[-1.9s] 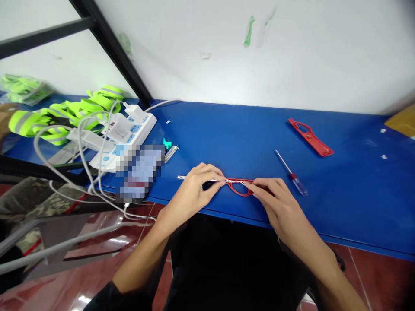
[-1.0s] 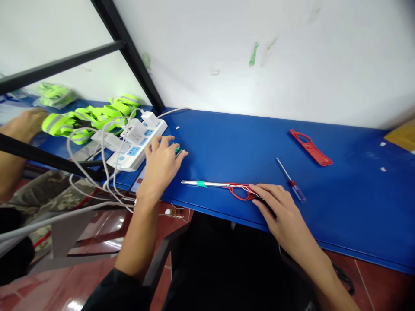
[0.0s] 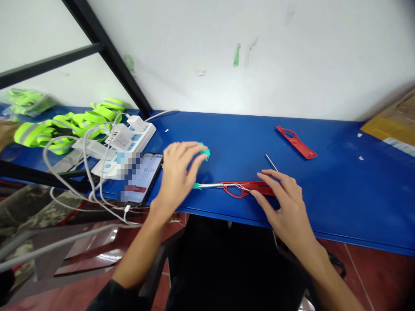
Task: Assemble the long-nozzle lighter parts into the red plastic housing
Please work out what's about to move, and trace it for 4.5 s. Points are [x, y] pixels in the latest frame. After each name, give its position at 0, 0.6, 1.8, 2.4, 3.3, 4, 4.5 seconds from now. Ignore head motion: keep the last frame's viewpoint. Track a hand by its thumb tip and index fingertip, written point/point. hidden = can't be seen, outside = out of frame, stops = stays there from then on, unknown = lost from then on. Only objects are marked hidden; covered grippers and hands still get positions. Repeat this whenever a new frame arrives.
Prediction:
green plastic trigger: [205, 151] [242, 190] [239, 189] [239, 183] stops
left hand: [203, 155]/[208, 151] [242, 200]/[241, 197] [233, 188]/[237, 188] [233, 182]/[233, 183] [236, 184]/[236, 186] stops
right hand: [255, 190]/[257, 174] [251, 200]/[244, 192] [257, 192]/[254, 190] [259, 191]/[254, 187] [256, 190]/[254, 187] [255, 190]/[253, 189] [254, 192]/[250, 189]

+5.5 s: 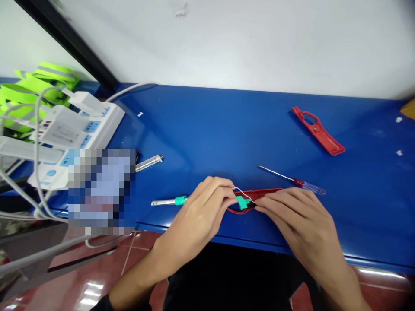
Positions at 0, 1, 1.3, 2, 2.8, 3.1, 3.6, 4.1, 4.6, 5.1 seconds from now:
red lighter housing with metal nozzle: [241, 200] [242, 202] [243, 204] [240, 203] [235, 202] [234, 201] [234, 203] [233, 202] [232, 203] [234, 200]
left hand: [231, 200]/[237, 200] [236, 201]/[243, 197] [236, 202]/[249, 198] [230, 208]/[231, 204] [224, 203]/[231, 202] [225, 202]/[230, 200] [226, 202]/[230, 201] [224, 198]/[228, 201] [226, 197]/[230, 191] [218, 200]/[222, 201]
right hand: [264, 206]/[257, 203] [260, 208]/[257, 205] [260, 209]/[258, 206] [258, 209]/[257, 206] [250, 209]/[234, 196] [247, 209]/[231, 195] [248, 206]/[235, 194] [245, 207]/[231, 194] [243, 210]/[227, 195] [244, 209]/[231, 194]

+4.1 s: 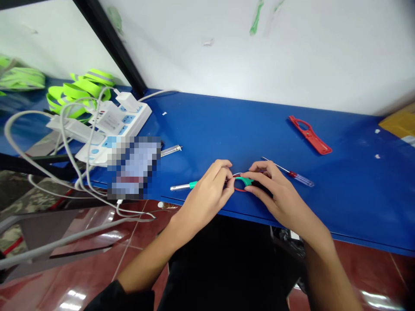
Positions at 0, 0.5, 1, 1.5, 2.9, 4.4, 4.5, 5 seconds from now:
left hand: [233, 179]/[236, 181] [234, 177]/[238, 172] [227, 181]/[230, 185] [231, 178]/[234, 178] [233, 181]/[237, 178] [241, 179]/[241, 182] stops
right hand: [250, 186]/[239, 176] [248, 188]/[236, 177] [248, 188]/[238, 177] [249, 189]/[238, 178] [263, 187]/[257, 177] [266, 186]/[257, 181] [265, 186]/[257, 182] [260, 187]/[253, 183]

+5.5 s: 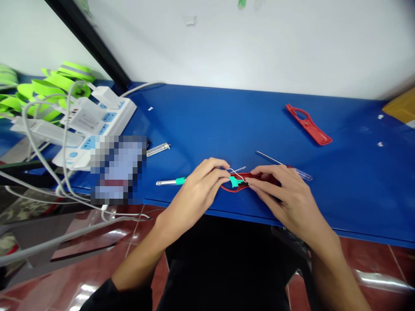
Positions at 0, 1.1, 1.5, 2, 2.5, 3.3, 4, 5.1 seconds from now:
left hand: [226, 179]/[233, 179] [225, 182]/[233, 179] [227, 182]/[234, 180] [230, 182]/[238, 180] [235, 179]/[239, 178] [235, 184]/[240, 176] [228, 189]/[233, 176] [230, 189]/[237, 180]
right hand: [254, 187]/[245, 181] [261, 189]/[249, 184] [257, 189]/[247, 183] [259, 184]/[251, 182] [258, 184]/[254, 182] [269, 191]/[246, 177] [273, 200]/[239, 190] [261, 198]/[244, 180]

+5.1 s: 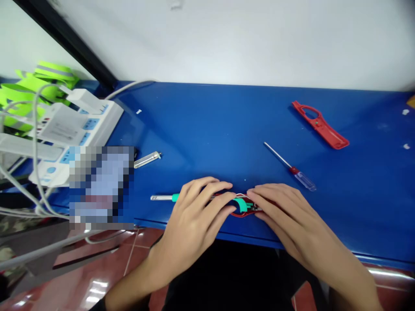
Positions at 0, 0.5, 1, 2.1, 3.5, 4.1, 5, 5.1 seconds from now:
red lighter housing with metal nozzle: [241, 204] [242, 205] [243, 205] [238, 203] [224, 197] [226, 200] [218, 194] [199, 192]
left hand: [230, 207]/[237, 196] [233, 208]/[241, 196] [236, 211]/[243, 196] [202, 186]/[206, 177] [261, 211]/[261, 204] [267, 205]/[261, 202] [251, 204]/[248, 210] [246, 202]/[246, 206]
right hand: [266, 216]/[245, 196] [266, 216]/[244, 201] [262, 217]/[247, 203] [262, 215]/[255, 200] [264, 217]/[249, 204] [265, 220]/[249, 211] [262, 221]/[245, 211] [260, 219]/[245, 207]

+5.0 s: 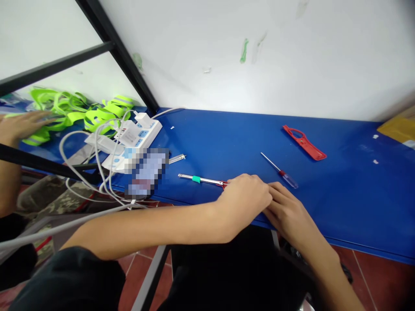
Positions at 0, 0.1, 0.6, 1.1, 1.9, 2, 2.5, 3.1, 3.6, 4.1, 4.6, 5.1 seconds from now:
red lighter housing with metal nozzle: [224, 184] [211, 182] [237, 189] [240, 192] [246, 192] [247, 192] [255, 194] [247, 192] stops
clear fuel tank: [176, 159] [176, 159] [176, 159] [176, 159] [282, 181] [284, 180] [285, 182] [278, 196] [236, 182] [235, 178] [236, 177] [244, 181]
small white plastic piece: [375, 162] [375, 162] [375, 162] [375, 162] [375, 162] [375, 162] [375, 162] [375, 162] [375, 162] [367, 163] [249, 180] [252, 182]
left hand: [247, 191]/[246, 197] [244, 190]/[244, 194] [237, 193]/[234, 173] [246, 202]/[241, 183] [247, 195]/[245, 178] [247, 188]/[245, 177] [262, 189]/[262, 179] [282, 203]/[294, 197] [241, 183]/[248, 182] [242, 180]/[246, 178] [239, 180]/[250, 173] [243, 180]/[254, 182]
right hand: [255, 202]/[243, 196] [254, 202]/[243, 193] [253, 200]/[252, 186] [182, 162]/[180, 156] [274, 179]/[281, 168] [279, 178]/[281, 169] [282, 185]/[284, 178] [318, 183]/[314, 177] [373, 161]/[378, 160] [368, 160]/[374, 160] [252, 178]/[252, 177] [257, 186]/[251, 185]

